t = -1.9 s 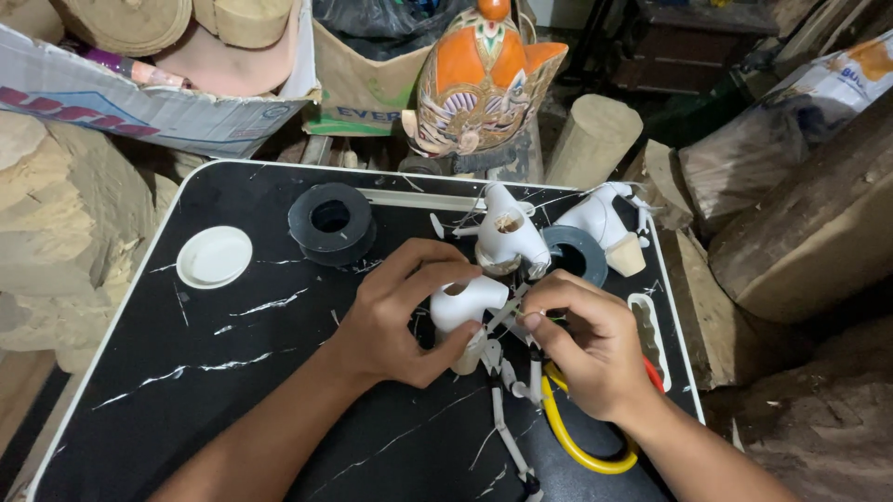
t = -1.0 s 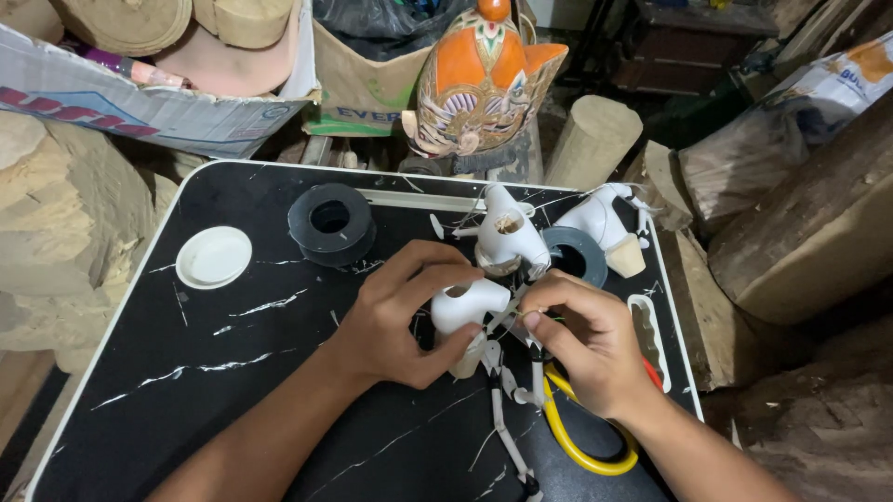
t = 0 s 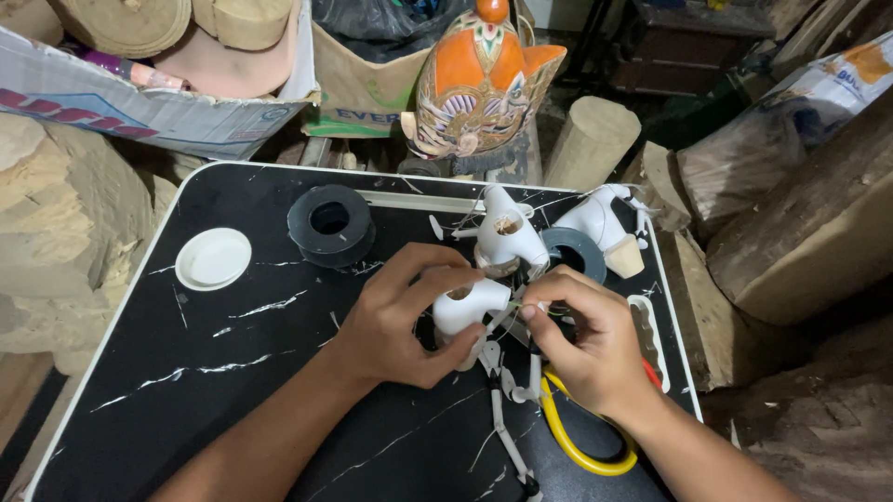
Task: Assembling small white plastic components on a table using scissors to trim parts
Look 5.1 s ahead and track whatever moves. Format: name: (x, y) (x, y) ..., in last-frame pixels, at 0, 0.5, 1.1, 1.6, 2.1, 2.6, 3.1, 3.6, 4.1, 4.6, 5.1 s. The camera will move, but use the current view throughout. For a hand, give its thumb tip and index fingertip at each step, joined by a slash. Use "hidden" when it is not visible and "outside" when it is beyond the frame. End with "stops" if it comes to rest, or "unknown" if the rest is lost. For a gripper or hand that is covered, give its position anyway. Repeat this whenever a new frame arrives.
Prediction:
left hand: (478, 326)/(478, 274) (479, 327)/(479, 273) (479, 326)/(476, 273) (480, 326)/(480, 276) (481, 326)/(481, 275) (479, 326)/(478, 274) (484, 326)/(482, 274) (484, 326)/(477, 272) (489, 336)/(480, 278) (481, 322)/(492, 288) (489, 307)/(495, 279)
right hand: (528, 304)/(522, 313) (527, 303)/(523, 311) (528, 303)/(522, 310) (529, 301)/(525, 310) (531, 300)/(527, 306) (529, 298)/(527, 307) (518, 302)/(517, 311) (520, 314)/(527, 277) (508, 323)/(521, 293) (508, 313)/(505, 292) (499, 317)/(496, 298)

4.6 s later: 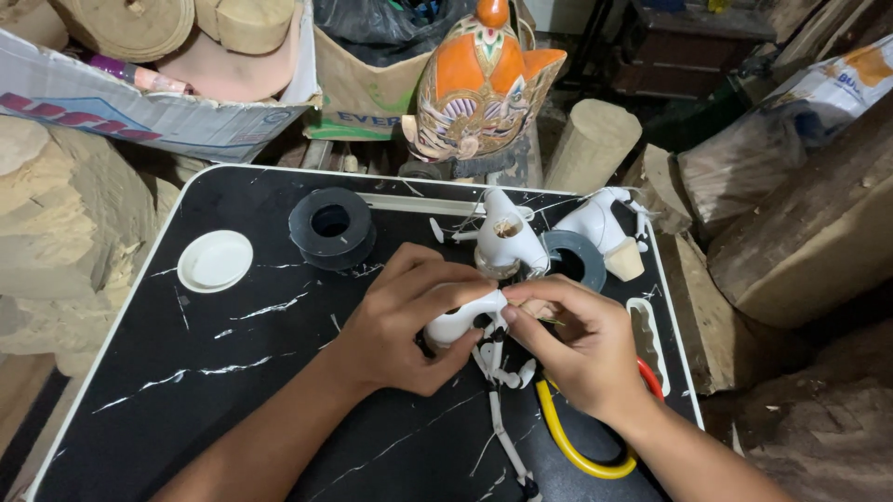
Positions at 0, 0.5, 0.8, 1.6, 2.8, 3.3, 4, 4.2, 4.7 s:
left hand: (480, 325)/(491, 291) (489, 310)/(494, 281) (488, 308)/(491, 290) (491, 316)/(494, 298) (493, 317)/(494, 295) (491, 313)/(489, 294) (496, 321)/(498, 294) stops
right hand: (507, 316)/(504, 294) (499, 320)/(496, 301) (504, 321)/(496, 301) (512, 315)/(508, 312) (519, 316)/(517, 317) (512, 316)/(511, 316) (506, 320)/(505, 312) (512, 315)/(510, 308) (520, 315)/(516, 298)

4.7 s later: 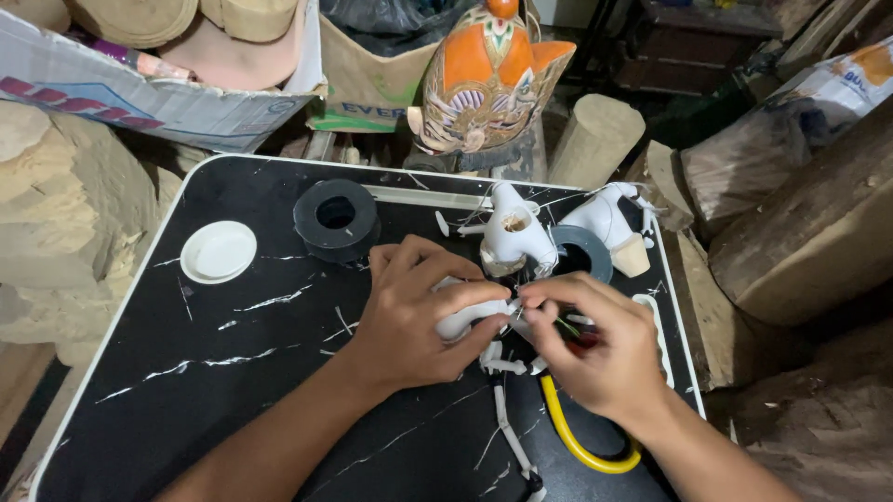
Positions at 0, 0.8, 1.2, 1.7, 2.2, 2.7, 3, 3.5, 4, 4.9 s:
gray spool of white string: (576, 259) (576, 263) (573, 266) (602, 217) (730, 255) (659, 203) (618, 226) (587, 254) (574, 261) (574, 261)
right hand: (528, 310)/(524, 294) (568, 297)/(594, 211) (541, 306)/(597, 201) (605, 245)/(662, 186) (733, 335)/(739, 227) (662, 244)/(705, 191) (594, 261)/(635, 201) (556, 300)/(587, 227) (588, 305)/(592, 311) (605, 308)/(602, 297)

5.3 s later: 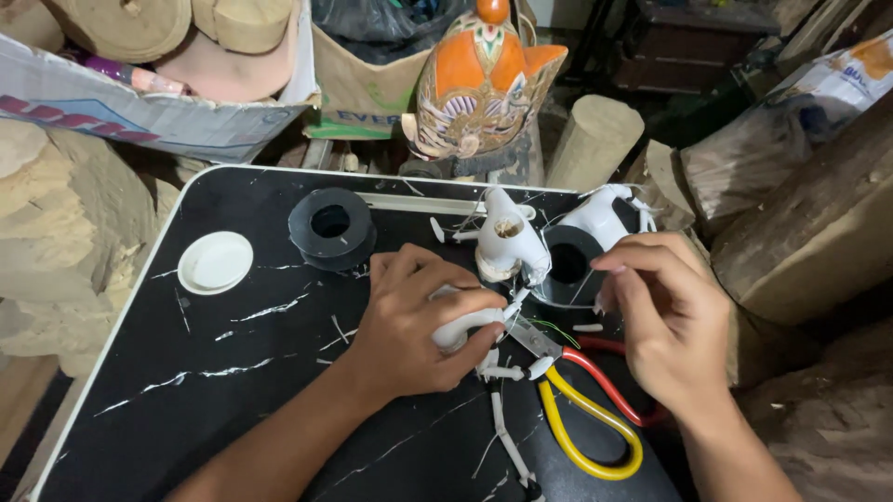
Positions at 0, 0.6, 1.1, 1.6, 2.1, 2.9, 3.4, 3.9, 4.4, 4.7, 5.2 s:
thin white string end: (589, 278) (585, 263) (580, 278) (581, 259) (586, 254) (572, 261) (616, 298) (615, 298) (615, 297) (615, 301) (608, 326)
right hand: (624, 263)/(599, 269) (607, 287)/(592, 263) (627, 284)/(609, 289) (621, 274)/(607, 272) (621, 238)/(610, 242) (593, 256)/(588, 256) (646, 270)/(636, 272) (645, 275)/(636, 273) (645, 274)/(634, 274) (643, 282)/(636, 284) (646, 308)/(648, 306)

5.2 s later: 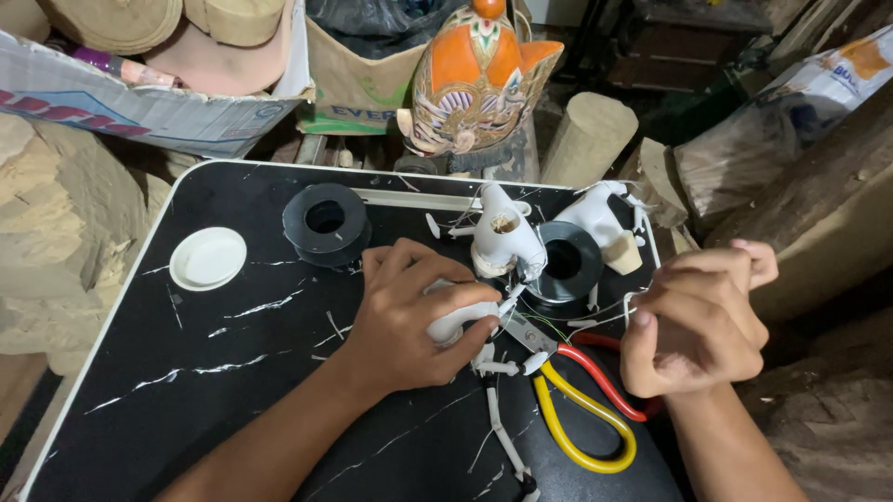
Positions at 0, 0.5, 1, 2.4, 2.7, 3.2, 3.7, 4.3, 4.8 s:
thin white string end: (603, 322) (600, 352) (596, 340) (591, 331) (594, 337) (585, 333) (563, 329) (574, 341) (557, 350)
right hand: (641, 303)/(643, 302) (624, 344)/(631, 343) (628, 327)/(630, 331) (628, 321)/(622, 329) (623, 315)/(620, 323) (615, 311)/(609, 323) (583, 322)/(580, 326) (597, 338)/(592, 349) (574, 334)/(580, 344)

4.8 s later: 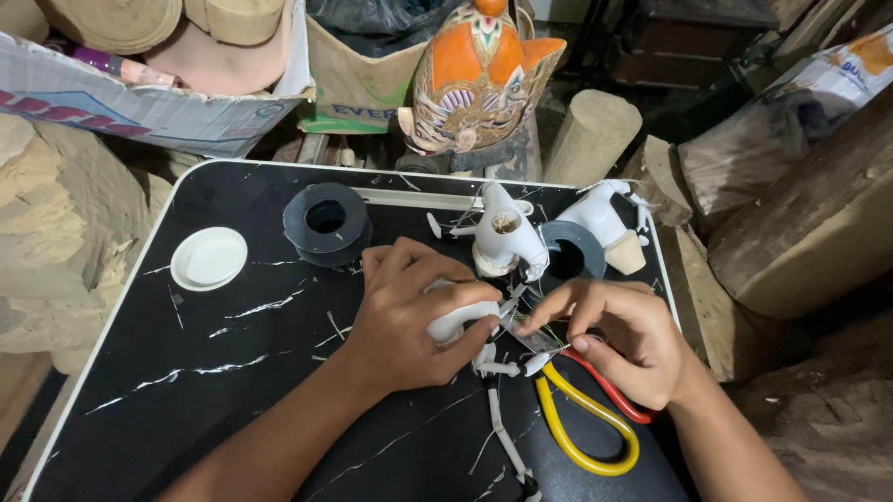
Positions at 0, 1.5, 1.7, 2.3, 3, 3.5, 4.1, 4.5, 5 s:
thin white string end: (558, 350) (559, 342) (561, 307) (549, 338) (559, 341) (559, 341) (559, 341) (559, 341) hidden
right hand: (576, 334)/(582, 344) (571, 330)/(561, 329) (578, 294)/(576, 287) (587, 328)/(555, 345) (606, 309)/(559, 311) (569, 348)/(544, 344) (580, 357)/(536, 316) (574, 340)/(548, 338) (561, 357)/(591, 366)

